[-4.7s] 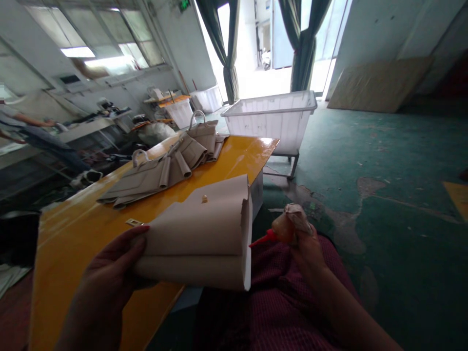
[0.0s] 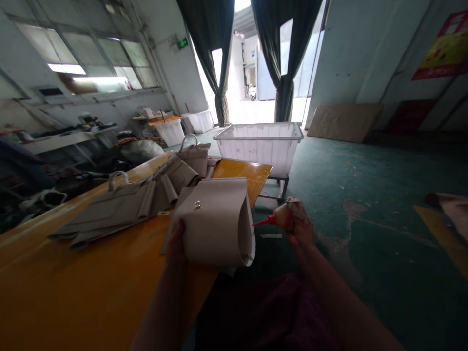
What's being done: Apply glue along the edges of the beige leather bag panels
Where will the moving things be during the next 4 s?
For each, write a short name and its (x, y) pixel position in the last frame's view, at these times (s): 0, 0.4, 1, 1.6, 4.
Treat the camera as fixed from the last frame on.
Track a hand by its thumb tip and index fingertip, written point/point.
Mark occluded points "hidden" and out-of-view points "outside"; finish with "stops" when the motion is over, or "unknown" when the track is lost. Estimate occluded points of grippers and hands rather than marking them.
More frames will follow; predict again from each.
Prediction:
glue bottle with red nozzle: (284, 215) (281, 215) (287, 234) (289, 247) (293, 262)
beige leather bag with gold clasp: (212, 222) (213, 224) (215, 225) (217, 227) (218, 230)
right hand: (288, 209)/(295, 208) (286, 207)/(293, 208) (292, 228)/(302, 226) (295, 242)/(306, 240) (303, 259)/(314, 259)

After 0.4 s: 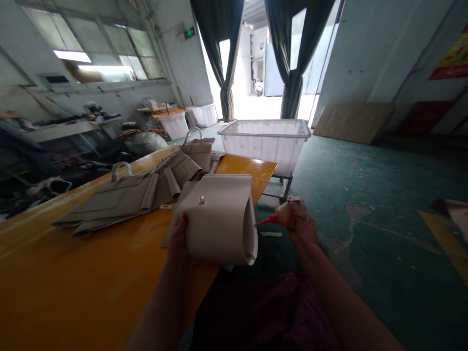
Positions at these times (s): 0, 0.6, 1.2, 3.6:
glue bottle with red nozzle: (285, 214) (291, 234) (292, 247) (295, 263)
right hand: (291, 207)/(298, 207) (296, 228)/(306, 227) (299, 243)/(310, 241) (306, 260)/(317, 261)

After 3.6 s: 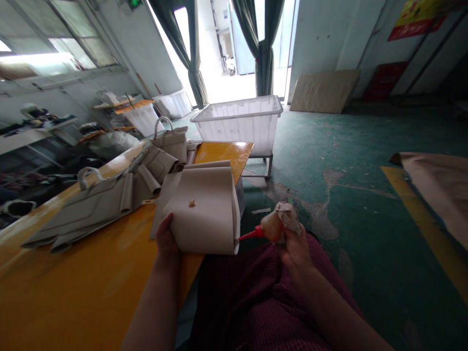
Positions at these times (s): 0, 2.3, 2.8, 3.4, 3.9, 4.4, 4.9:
glue bottle with red nozzle: (273, 226) hidden (274, 224) (274, 239) (276, 235) (278, 233) (280, 230)
beige leather bag with gold clasp: (204, 211) (204, 210) (204, 209) (203, 210) (204, 209) (201, 207) (196, 205)
left hand: (174, 213)/(176, 211) (174, 213)/(176, 209) (174, 213)/(176, 209) (173, 214)/(176, 210) (174, 213)/(176, 209) (175, 206)/(175, 205) (166, 193)/(170, 190)

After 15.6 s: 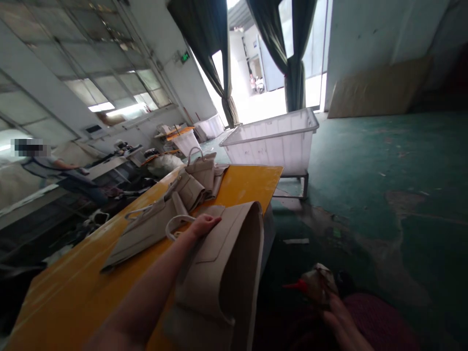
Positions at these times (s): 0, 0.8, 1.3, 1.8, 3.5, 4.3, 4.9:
glue bottle with red nozzle: hidden (290, 203) (289, 205) (287, 204) hidden (287, 297) (296, 233)
beige leather bag with pocket and handle: (216, 268) (226, 263) (228, 263) (229, 263) (230, 267) (232, 263) (231, 270)

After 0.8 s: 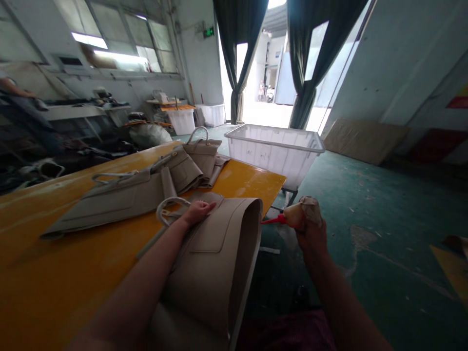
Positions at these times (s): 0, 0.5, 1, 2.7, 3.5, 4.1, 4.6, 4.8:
glue bottle with red nozzle: (295, 215) (293, 217) (292, 216) hidden (280, 313) (296, 247) (329, 271) (345, 282)
beige leather bag with pocket and handle: (212, 261) (214, 261) (214, 261) (212, 266) (215, 263) (213, 269) (210, 232) (225, 202)
left hand: (219, 203)/(203, 213) (218, 203)/(204, 214) (220, 203)/(204, 214) (216, 203)/(204, 215) (216, 202)/(205, 214) (215, 203)/(205, 215) (213, 173)/(201, 184) (206, 161)/(195, 177)

